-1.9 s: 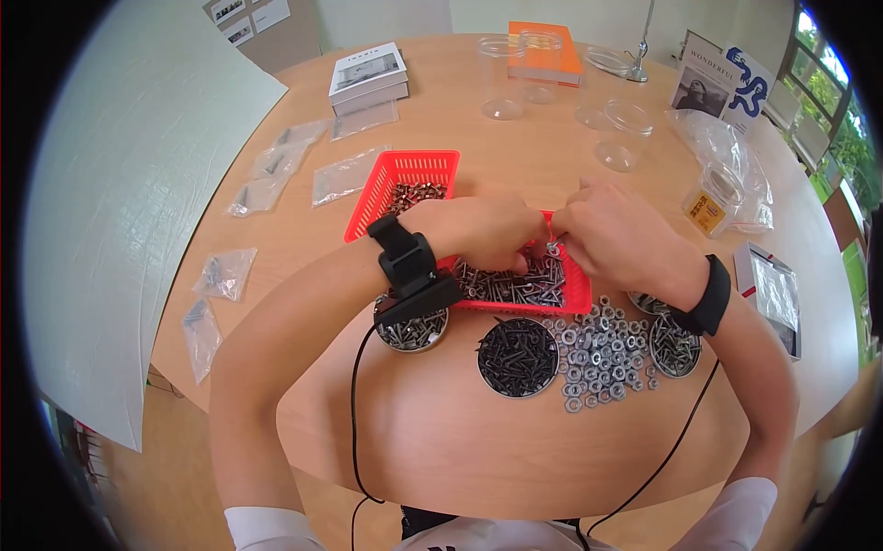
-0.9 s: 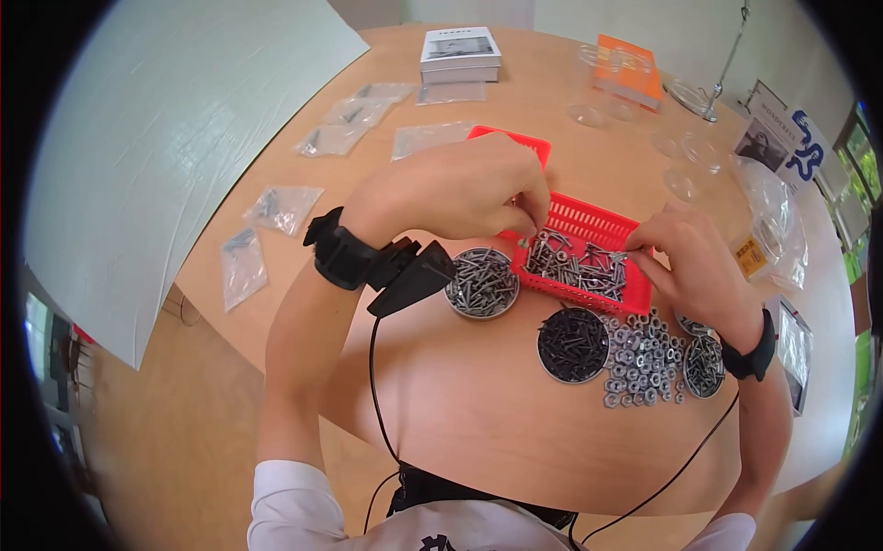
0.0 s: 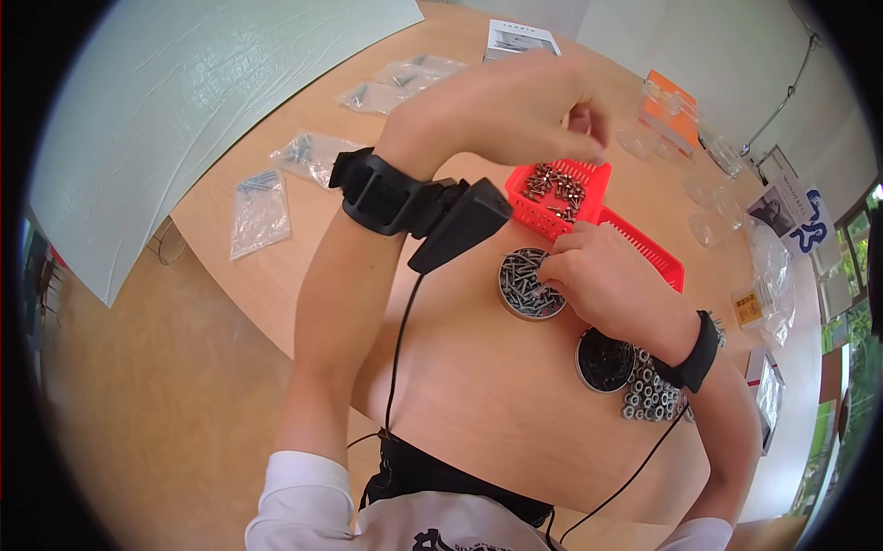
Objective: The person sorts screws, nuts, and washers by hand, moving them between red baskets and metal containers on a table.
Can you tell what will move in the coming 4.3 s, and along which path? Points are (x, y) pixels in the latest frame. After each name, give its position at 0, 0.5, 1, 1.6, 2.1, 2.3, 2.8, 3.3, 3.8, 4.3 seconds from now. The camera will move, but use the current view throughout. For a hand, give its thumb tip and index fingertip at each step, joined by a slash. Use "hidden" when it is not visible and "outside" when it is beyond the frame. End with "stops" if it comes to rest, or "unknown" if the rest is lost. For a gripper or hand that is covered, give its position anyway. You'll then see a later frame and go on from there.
small bunch of silver screws: hidden hidden hidden hidden hidden hidden (648, 222) (625, 213) (620, 208) (600, 206)
left hand: (597, 161)/(584, 147) (621, 160)/(608, 142) (621, 259)/(623, 254) (601, 277)/(608, 273) (609, 291)/(605, 281) (614, 287)/(611, 280) (635, 223)/(638, 210) (608, 211)/(610, 200) (600, 204)/(603, 194) (584, 200)/(583, 195)
right hand: (564, 285)/(559, 281) (566, 260)/(565, 240) (671, 287)/(664, 273) (651, 296)/(647, 292) (641, 292)/(636, 287) (639, 292)/(638, 287) (633, 296)/(638, 282) (630, 298)/(635, 292) (631, 295)/(639, 289) (645, 263)/(651, 258)

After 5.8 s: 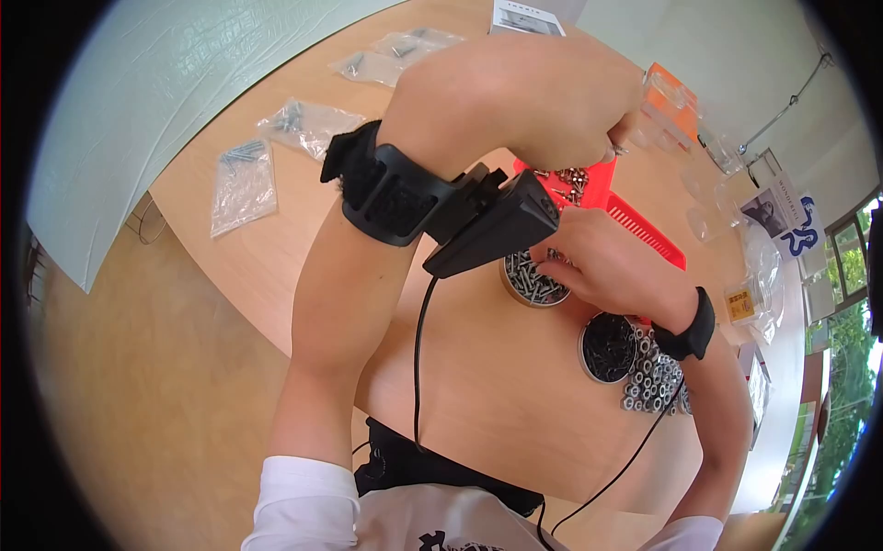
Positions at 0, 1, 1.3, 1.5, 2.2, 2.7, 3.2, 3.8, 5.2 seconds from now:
left hand: (577, 133)/(571, 117) (576, 189)/(576, 175) (538, 242)/(547, 229) (544, 271)/(555, 250) (561, 261)/(566, 238) (615, 240)/(615, 234) (609, 249)/(609, 245) (604, 249)/(615, 255) (603, 250)/(602, 252)
right hand: (549, 266)/(553, 259) (639, 232)/(641, 217) (675, 243)/(677, 235) (670, 250)/(674, 239) (662, 256)/(664, 246) (658, 266)/(648, 258) (647, 274)/(647, 273) (646, 287)/(638, 269) (638, 283)/(637, 275)

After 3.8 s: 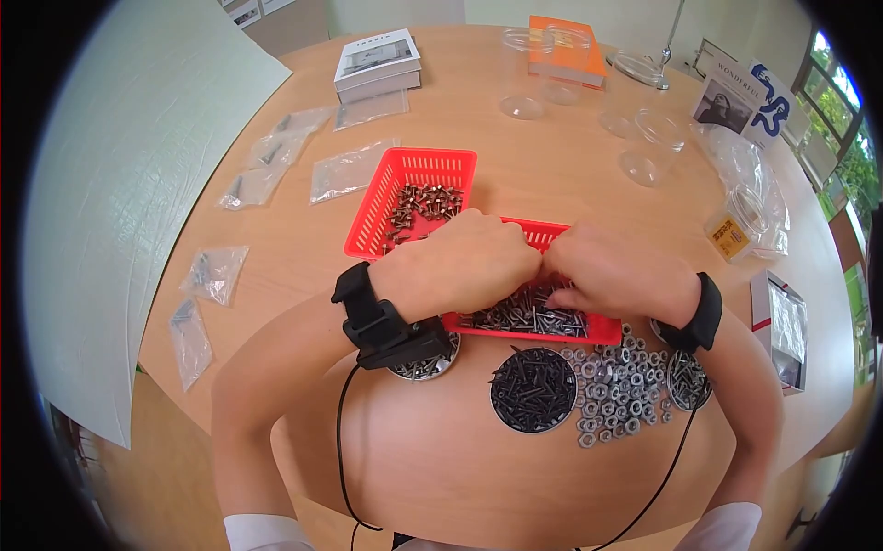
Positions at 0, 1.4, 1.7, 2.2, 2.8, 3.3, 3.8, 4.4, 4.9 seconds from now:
small bunch of silver screws: hidden hidden (495, 276) (432, 264) (384, 279) hidden hidden hidden hidden
silver screw: hidden hidden hidden hidden (488, 286) (417, 333) hidden hidden hidden
left hand: (490, 280)/(513, 276) (481, 287)/(486, 287) (463, 274)/(468, 267) (378, 264)/(395, 251) (351, 274)/(364, 265) (308, 261)/(330, 242) (300, 250)/(323, 224) (304, 243)/(319, 222) (378, 301)/(383, 298)
right hand: (559, 302)/(543, 284) (557, 296)/(554, 284) (559, 298)/(556, 286) (560, 294)/(563, 286) (487, 303)/(492, 293) (435, 341)/(421, 329) (428, 333)/(419, 327) (419, 314)/(413, 310) (550, 281)/(544, 260)

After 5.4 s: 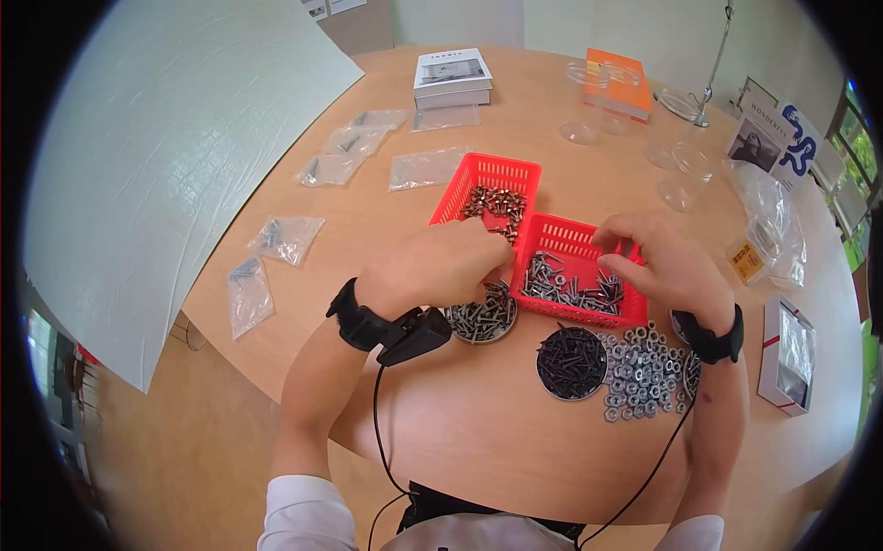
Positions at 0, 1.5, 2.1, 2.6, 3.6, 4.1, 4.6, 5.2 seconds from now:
silver nut: hidden (595, 284) (657, 353) hidden hidden hidden hidden hidden
left hand: (478, 289)/(483, 277) (546, 270)/(551, 256) (592, 280)/(594, 255) (577, 280)/(585, 266) (601, 277)/(601, 272) (576, 271)/(580, 265) (576, 276)/(578, 275) (568, 265)/(563, 265)
right hand: (606, 262)/(605, 248) (609, 287)/(604, 275) (664, 362)/(657, 351) (645, 271)/(648, 265) (678, 249)/(680, 246) (656, 260)/(658, 253) (646, 264)/(647, 257) (621, 264)/(622, 255)

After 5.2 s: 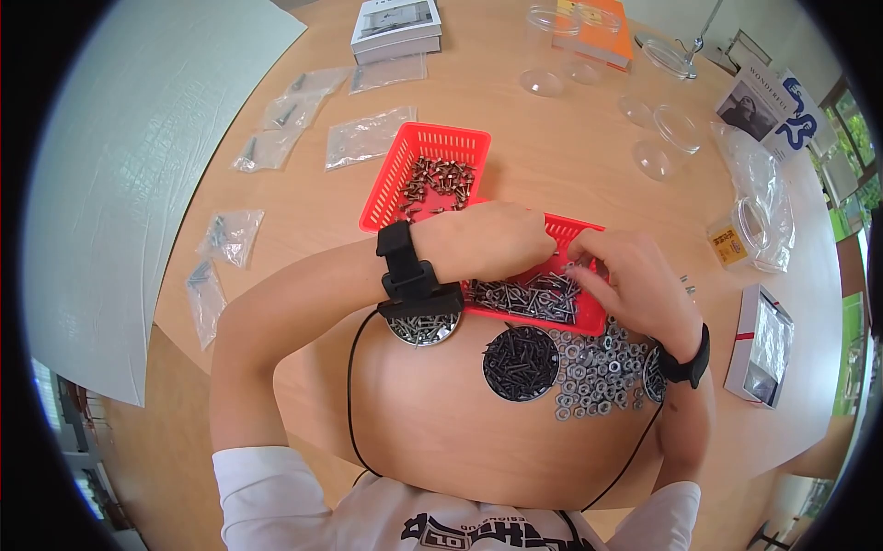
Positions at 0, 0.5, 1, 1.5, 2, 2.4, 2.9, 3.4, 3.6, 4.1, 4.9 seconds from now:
silver bolt: hidden hidden (517, 225) (520, 179) (536, 194) (549, 207) (564, 223) hidden hidden hidden hidden
left hand: (518, 260)/(513, 258) (500, 271)/(508, 260) (505, 225)/(506, 213) (506, 176)/(512, 170) (501, 172)/(504, 168) (501, 176)/(507, 172) (575, 205)/(571, 237) (597, 224)/(577, 253) (563, 264)/(563, 268) (539, 266)/(553, 257) (525, 256)/(522, 246)
right hand: (576, 271)/(579, 259) (564, 302)/(556, 298) (541, 304)/(526, 295) (526, 285)/(523, 278) (521, 282)/(517, 269) (531, 290)/(525, 279) (594, 230)/(596, 209) (608, 242)/(608, 226) (612, 273)/(613, 256) (600, 275)/(606, 263) (573, 279)/(576, 278)

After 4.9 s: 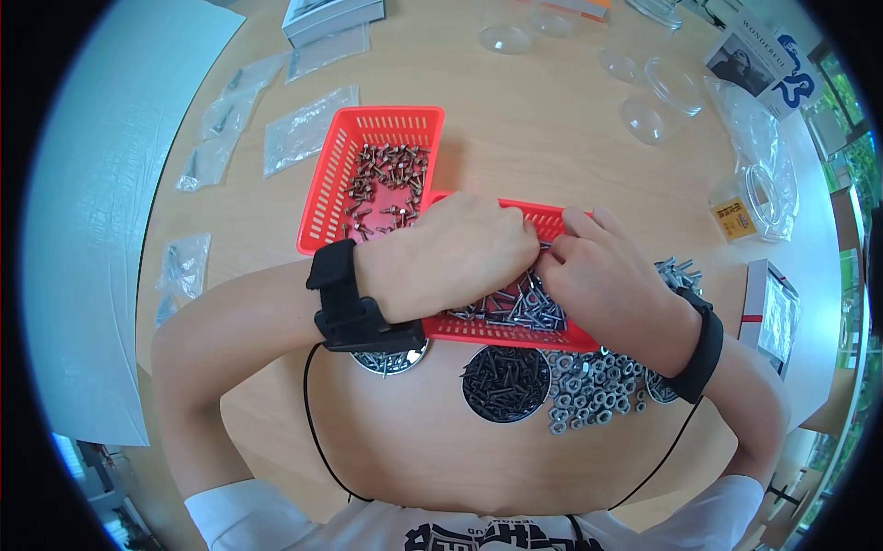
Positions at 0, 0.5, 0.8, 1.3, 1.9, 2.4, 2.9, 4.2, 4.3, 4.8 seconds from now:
silver bolt: hidden hidden (532, 257) hidden hidden hidden (566, 288) hidden hidden hidden
thin silver screw: hidden hidden hidden hidden (617, 301) (621, 336) (623, 364) hidden hidden hidden
left hand: (499, 259)/(494, 246) (499, 271)/(490, 257) (514, 260)/(510, 283) (533, 222)/(510, 271) (533, 295)/(535, 293) (525, 291)/(529, 282) (568, 288)/(555, 299) (534, 301)/(532, 292) (548, 303)/(540, 292) (545, 313)/(556, 307)
right hand: (560, 281)/(564, 279) (556, 282)/(553, 276) (556, 283)/(553, 270) (549, 297)/(543, 287) (631, 316)/(633, 299) (630, 378)/(629, 365) (620, 377)/(623, 366) (633, 319)/(629, 322) (635, 318)/(630, 322) (638, 330)/(631, 330)

